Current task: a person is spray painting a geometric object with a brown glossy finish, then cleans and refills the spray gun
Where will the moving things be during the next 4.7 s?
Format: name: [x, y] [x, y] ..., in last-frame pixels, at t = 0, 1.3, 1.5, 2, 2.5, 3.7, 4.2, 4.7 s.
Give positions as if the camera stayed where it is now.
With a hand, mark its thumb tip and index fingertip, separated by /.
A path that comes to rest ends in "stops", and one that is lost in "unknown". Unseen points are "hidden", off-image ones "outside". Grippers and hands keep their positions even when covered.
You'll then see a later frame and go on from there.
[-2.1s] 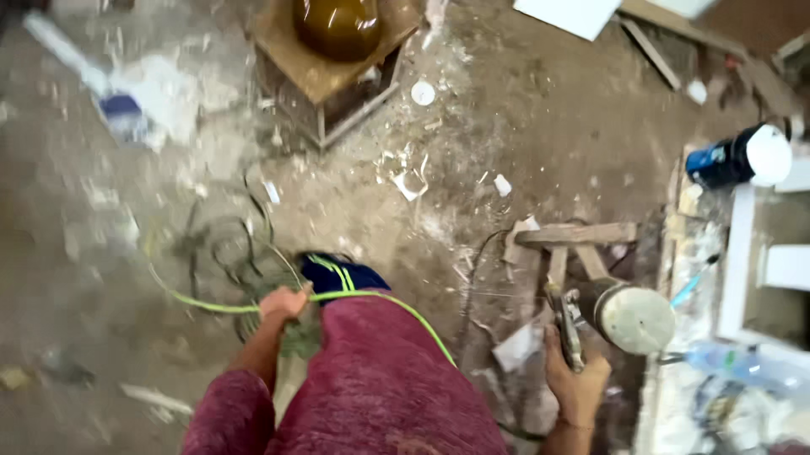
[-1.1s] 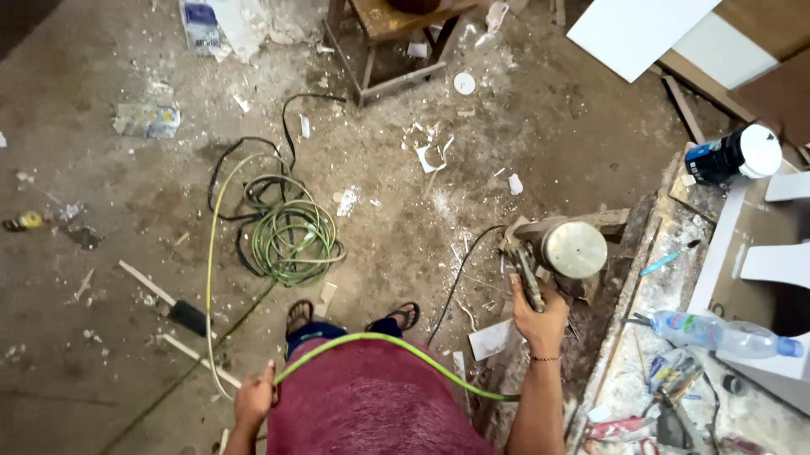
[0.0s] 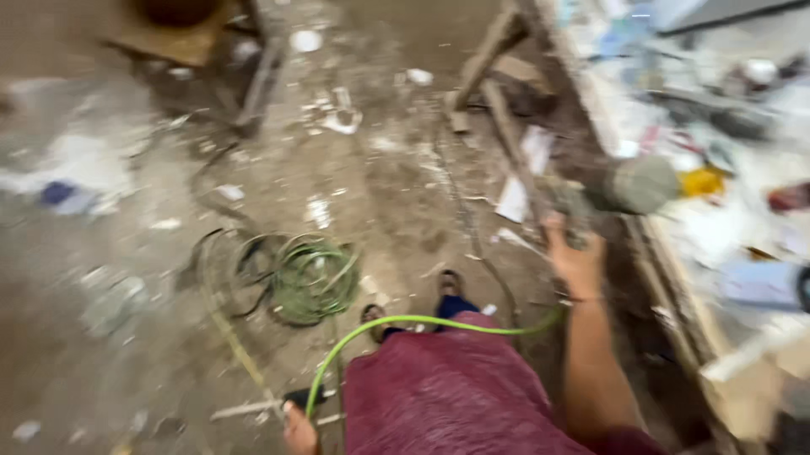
metal spray gun with paint cup: [597, 200] [739, 72] [732, 58] [709, 68] [701, 72] hidden hidden hidden
green air hose: [402, 318] [440, 194] [429, 176] [424, 183] stops
round grey spray cup lid: [647, 185] [797, 52] [787, 41] [760, 48] [758, 51] hidden hidden hidden
left hand: [287, 402]/[307, 414] [404, 277]/[389, 278] [427, 256]/[398, 254] [457, 383]/[464, 391] [427, 349]/[427, 354] unknown
right hand: [552, 212]/[551, 217] [701, 68]/[673, 89] [701, 49]/[675, 72] [677, 57]/[664, 77] [671, 63]/[677, 79] [397, 220]/[426, 192] [237, 241]/[258, 209] [153, 216]/[193, 203]

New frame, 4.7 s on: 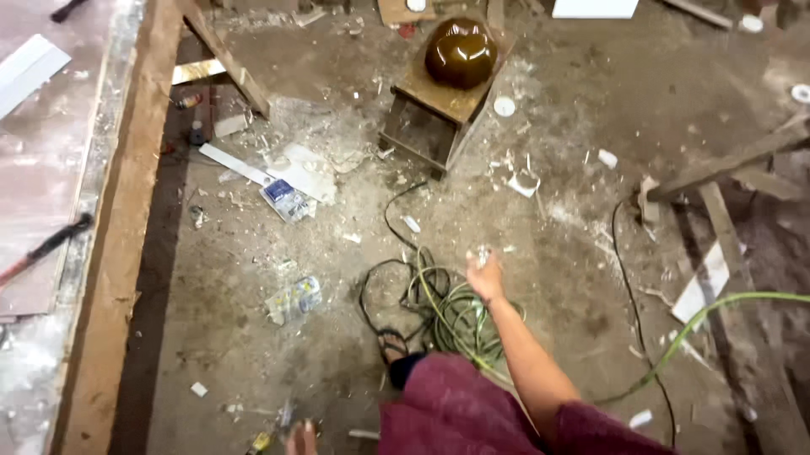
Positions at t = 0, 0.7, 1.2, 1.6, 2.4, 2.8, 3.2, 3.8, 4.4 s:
right hand: [469, 251]/[489, 245] [426, 186]/[414, 193] [406, 159]/[392, 162] [424, 147]/[417, 145] [445, 111]/[434, 116] [464, 89]/[446, 108] [469, 85]/[451, 102] [474, 95]/[459, 110] [491, 103]/[478, 120]

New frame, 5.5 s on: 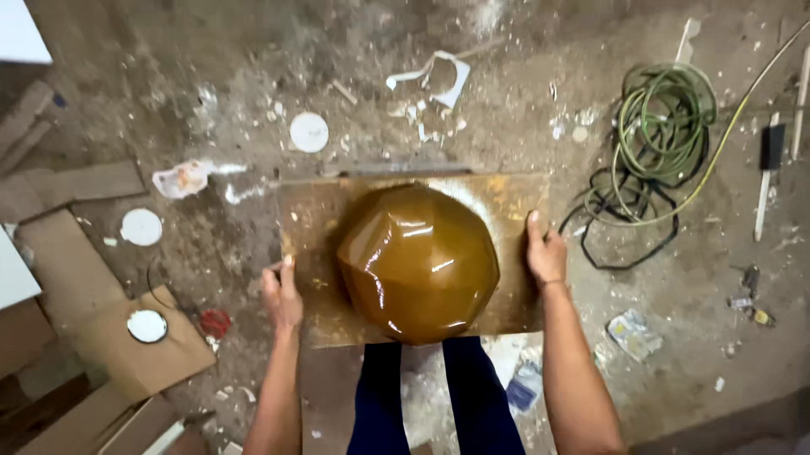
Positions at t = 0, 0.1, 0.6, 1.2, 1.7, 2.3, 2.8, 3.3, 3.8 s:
wooden stool with flat board top: [415, 259] [411, 254] [405, 266] [400, 268] [391, 266] [402, 266] [390, 266] [390, 277] [387, 283]
glossy brown faceted dome: [418, 264] [415, 260] [412, 283] [399, 288] [388, 296] [401, 296] [386, 301] [394, 319] [391, 334]
left hand: [289, 256]/[288, 265] [295, 255]/[292, 264] [279, 273]/[282, 277] [271, 291]/[274, 296] [264, 301]/[271, 300] [265, 288]/[273, 290] [258, 292]/[266, 298] [264, 298]/[271, 302] [267, 304]/[272, 305]
right hand: [531, 210]/[532, 219] [523, 213]/[523, 222] [525, 220]/[523, 231] [516, 226]/[516, 240] [514, 232]/[509, 245] [519, 220]/[529, 237] [512, 226]/[518, 245] [512, 230]/[516, 252] [505, 237]/[503, 254]

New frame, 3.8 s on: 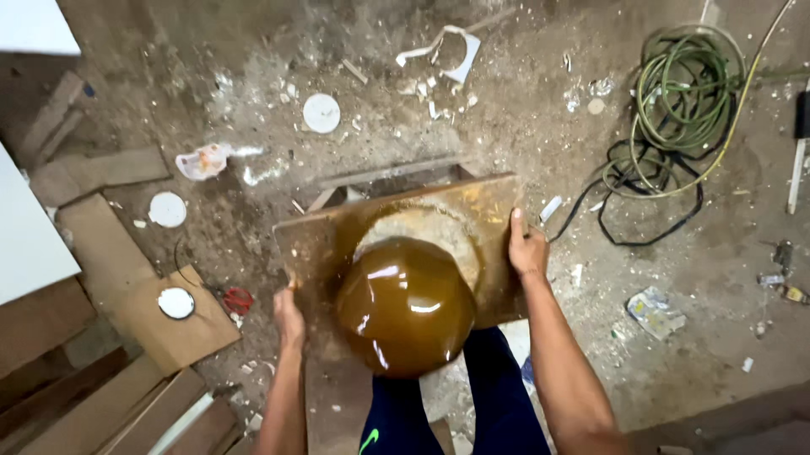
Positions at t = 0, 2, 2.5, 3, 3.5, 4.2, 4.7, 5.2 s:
wooden stool with flat board top: [402, 265] [378, 224] stops
glossy brown faceted dome: [405, 307] [357, 294] [357, 294] hidden hidden hidden hidden hidden
left hand: [286, 279]/[291, 281] [582, 378]/[567, 393] [642, 239]/[619, 242] outside outside/[778, 47] unknown

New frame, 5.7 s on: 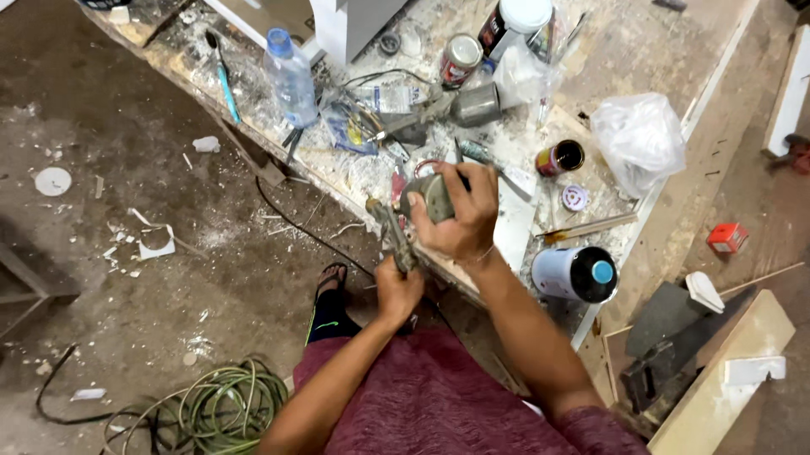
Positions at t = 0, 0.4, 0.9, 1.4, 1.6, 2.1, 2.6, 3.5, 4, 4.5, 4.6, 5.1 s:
metal spray gun with paint cup: [408, 221] [390, 227] [359, 254] [348, 245] [347, 248] [363, 242] [350, 247] [342, 240] [340, 239] [332, 241] stops
round grey spray cup lid: [437, 198] [552, 185] [511, 231] stops
light blue thinner can with blue cap: [573, 274] [573, 274] [573, 274] [574, 269] [580, 266] [466, 236] [426, 214] [443, 198] [445, 194] [419, 201] stops
left hand: [408, 266]/[411, 272] [389, 267]/[390, 277] [367, 281]/[369, 300] [357, 272]/[366, 290] [357, 275]/[361, 279] [371, 281]/[371, 289] [364, 283]/[365, 290] [358, 277]/[359, 283] [358, 276]/[357, 288] [352, 280]/[351, 290] stops
right hand: [412, 202]/[427, 181] [534, 174]/[547, 164] [534, 270]/[570, 285] [544, 265]/[609, 281] [543, 269]/[611, 273] [439, 267]/[504, 212] [407, 239]/[453, 180] [431, 224]/[463, 164] [426, 217]/[470, 161] [394, 237]/[436, 167] [391, 238]/[434, 168] [394, 228]/[426, 166]

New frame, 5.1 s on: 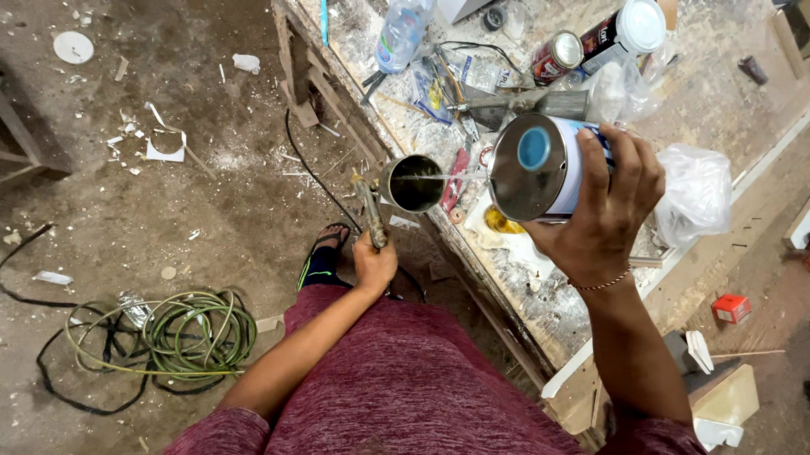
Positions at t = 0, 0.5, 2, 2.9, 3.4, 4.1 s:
light blue thinner can with blue cap: [552, 168] [570, 167] [587, 161] [592, 165] [601, 163] [605, 164]
right hand: [507, 192]/[584, 136] [525, 185]/[607, 136] [535, 177]/[608, 129] [536, 174]/[610, 133] [549, 173]/[625, 133] [550, 173]/[627, 132]

